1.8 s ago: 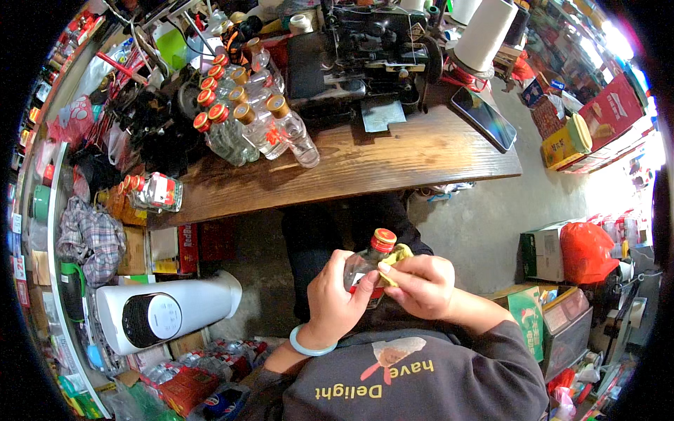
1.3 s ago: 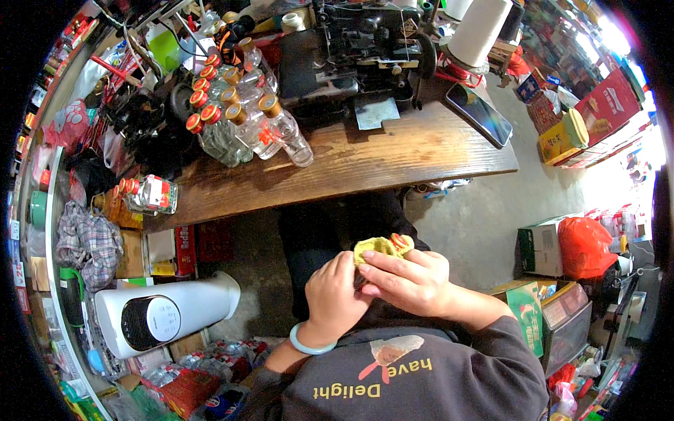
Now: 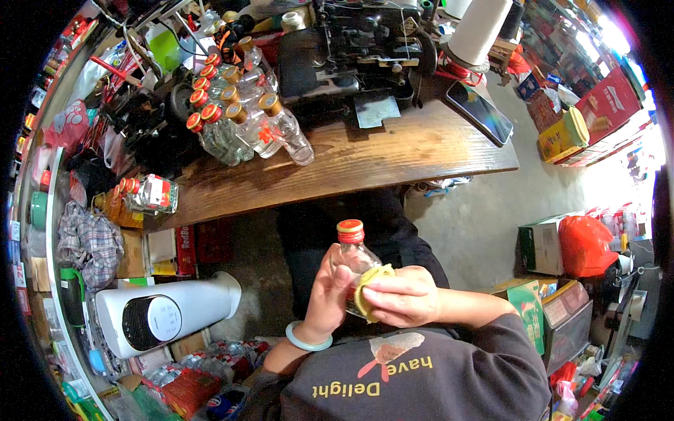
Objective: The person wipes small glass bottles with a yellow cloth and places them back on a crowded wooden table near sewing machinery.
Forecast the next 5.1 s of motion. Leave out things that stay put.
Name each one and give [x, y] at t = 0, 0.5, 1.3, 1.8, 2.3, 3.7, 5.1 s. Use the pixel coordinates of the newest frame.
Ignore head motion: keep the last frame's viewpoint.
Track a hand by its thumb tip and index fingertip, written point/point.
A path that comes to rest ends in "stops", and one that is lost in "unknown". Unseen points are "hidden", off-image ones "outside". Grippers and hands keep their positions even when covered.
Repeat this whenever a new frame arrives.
yellow cloth: [371, 286] [380, 279] [379, 280] [379, 282] [379, 280] [375, 265] [405, 280]
small flat glass bottle with red cap: [355, 267] [291, 254] [173, 193] [169, 189] stops
small flat glass bottle with red cap: [212, 142] [212, 142] [212, 142] [212, 142] [212, 142] [306, 237] [371, 278]
left hand: [338, 265]/[355, 248] [264, 269]/[272, 230] [191, 190]/[168, 201] [192, 198]/[176, 209] [210, 189]/[185, 191] [300, 238]/[309, 219] [388, 286]/[363, 274]
right hand: [372, 309]/[364, 295] [391, 271]/[385, 251] [393, 266]/[385, 256] [393, 266]/[385, 258] [392, 264]/[383, 256] [377, 285]/[368, 280] [394, 240]/[401, 254]

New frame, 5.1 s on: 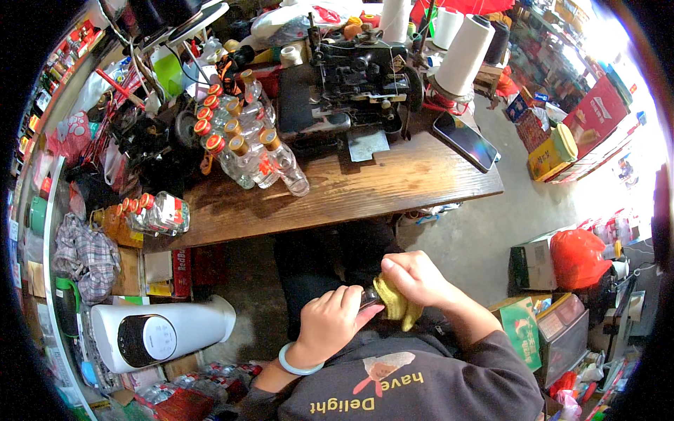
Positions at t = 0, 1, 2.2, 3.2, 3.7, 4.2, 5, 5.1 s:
small flat glass bottle with red cap: [363, 300] [372, 296] [373, 312] [373, 316] [371, 321] [372, 325] [379, 313] [380, 307]
left hand: [380, 309]/[356, 298] [401, 315]/[376, 272] [366, 310]/[389, 305] [361, 311]/[390, 307] [359, 315]/[393, 312] [361, 318]/[392, 321] [385, 324]/[381, 297] [386, 323]/[376, 290]
right hand: [385, 265]/[392, 278] [396, 257]/[396, 261] [397, 274]/[393, 271] [399, 271]/[394, 279] [399, 277]/[393, 282] [403, 279]/[393, 285] [398, 275]/[393, 278] [397, 271]/[395, 274]

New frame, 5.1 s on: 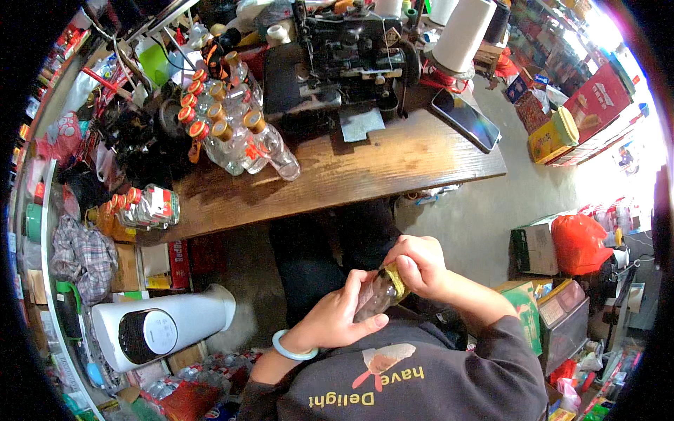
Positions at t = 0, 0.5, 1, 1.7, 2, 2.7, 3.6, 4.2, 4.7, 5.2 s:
yellow cloth: [394, 278] [397, 169] [400, 170] [386, 159] [385, 156] [385, 158] [369, 210] [367, 205] [376, 203] [384, 175]
small flat glass bottle with red cap: [377, 295] [370, 156] [367, 164] [360, 155] [362, 165] [358, 167] [350, 165] [349, 174] [362, 161] [364, 176]
left hand: [384, 313]/[373, 276] [363, 160]/[376, 142] [350, 158]/[370, 145] [362, 171]/[366, 142] [369, 174]/[362, 137] [360, 171]/[362, 139] [345, 177]/[352, 146] [343, 184]/[355, 148] [358, 176]/[359, 138] [372, 186]/[364, 144]
right hand: [394, 257]/[392, 260] [397, 117]/[380, 116] [393, 111]/[385, 105] [382, 154]/[376, 138] [383, 163]/[370, 147] [385, 164]/[373, 146] [380, 213]/[359, 220] [377, 208]/[358, 213] [377, 211]/[367, 212] [390, 171]/[367, 154]

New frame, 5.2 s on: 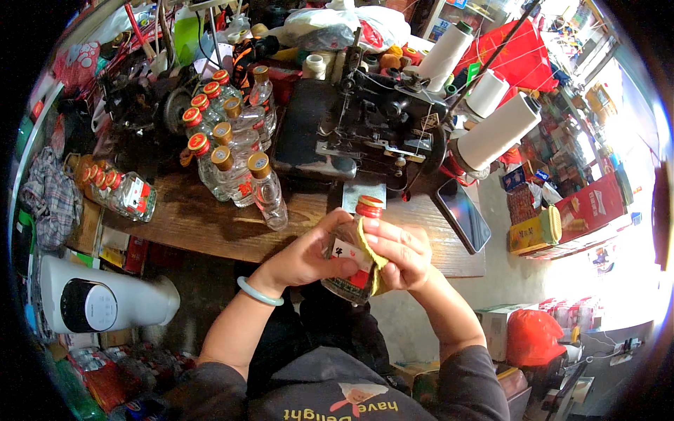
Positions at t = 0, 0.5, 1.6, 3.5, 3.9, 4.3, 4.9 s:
yellow cloth: [374, 263] [398, 310] [394, 318] [401, 332] [404, 336] [404, 332] [380, 310]
small flat glass bottle with red cap: [353, 255] [370, 275] [373, 294] [385, 302] [392, 312] [397, 320] [233, 297]
left hand: [357, 267]/[363, 222] [354, 274]/[376, 252] [354, 285]/[375, 272] [396, 324]/[380, 277] [396, 331]/[386, 286] [388, 341]/[391, 304] [216, 312]/[260, 267]
right hand: [380, 259]/[365, 238] [374, 327]/[402, 304] [382, 344]/[409, 302] [413, 322]/[404, 290] [409, 316]/[400, 292] [412, 317]/[406, 296] [404, 281]/[394, 284]

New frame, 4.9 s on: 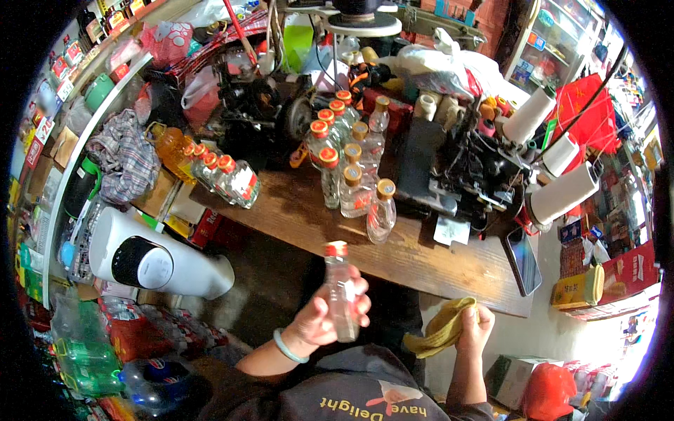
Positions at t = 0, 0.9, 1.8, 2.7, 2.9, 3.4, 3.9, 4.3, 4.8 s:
yellow cloth: [440, 328] [451, 289] [450, 291] [451, 288] [451, 288] [444, 286] [403, 265] [400, 298] [412, 285]
small flat glass bottle with red cap: [340, 293] [276, 189] [258, 188] stops
small flat glass bottle with red cap: [331, 181] [331, 181] [331, 181] [331, 182] [319, 191] [319, 231] [382, 308] [387, 329] [393, 308]
left hand: [316, 302]/[359, 271] [289, 204]/[264, 176] [273, 206]/[250, 206] [339, 209]/[322, 174] [328, 210]/[309, 184] [316, 250]/[311, 214] [391, 308]/[394, 266] [406, 338]/[415, 296] [397, 332]/[398, 292]
right hand: [467, 307]/[456, 308] [474, 263]/[468, 272] [474, 264]/[467, 270] [472, 264]/[467, 268] [471, 263]/[466, 265] [478, 261]/[470, 258] [410, 312]/[403, 276] [411, 317]/[410, 296] [417, 286]/[424, 269]

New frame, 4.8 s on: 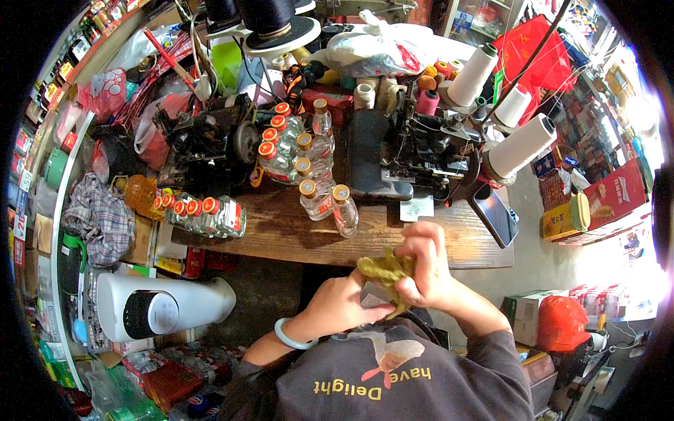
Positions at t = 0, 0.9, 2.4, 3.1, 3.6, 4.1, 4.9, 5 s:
yellow cloth: [386, 274] [397, 279] [403, 281] [415, 241] [377, 283] [388, 281] [376, 299] [374, 301]
small flat glass bottle with red cap: [377, 295] [373, 281] [378, 311] [388, 283] [388, 258] [383, 279] [379, 259] [377, 263]
left hand: [389, 312]/[380, 277] [384, 297]/[369, 274] [397, 312]/[402, 273] [397, 315]/[387, 254] [323, 257]/[383, 242] [346, 268]/[388, 250] [364, 266]/[400, 250] [366, 272]/[393, 247]
right hand: [390, 275]/[394, 256] [397, 250]/[398, 256] [405, 280]/[396, 273] [413, 253]/[413, 234] [385, 297]/[367, 288] [398, 283]/[385, 265] [381, 314]/[363, 310] [384, 312]/[366, 309]

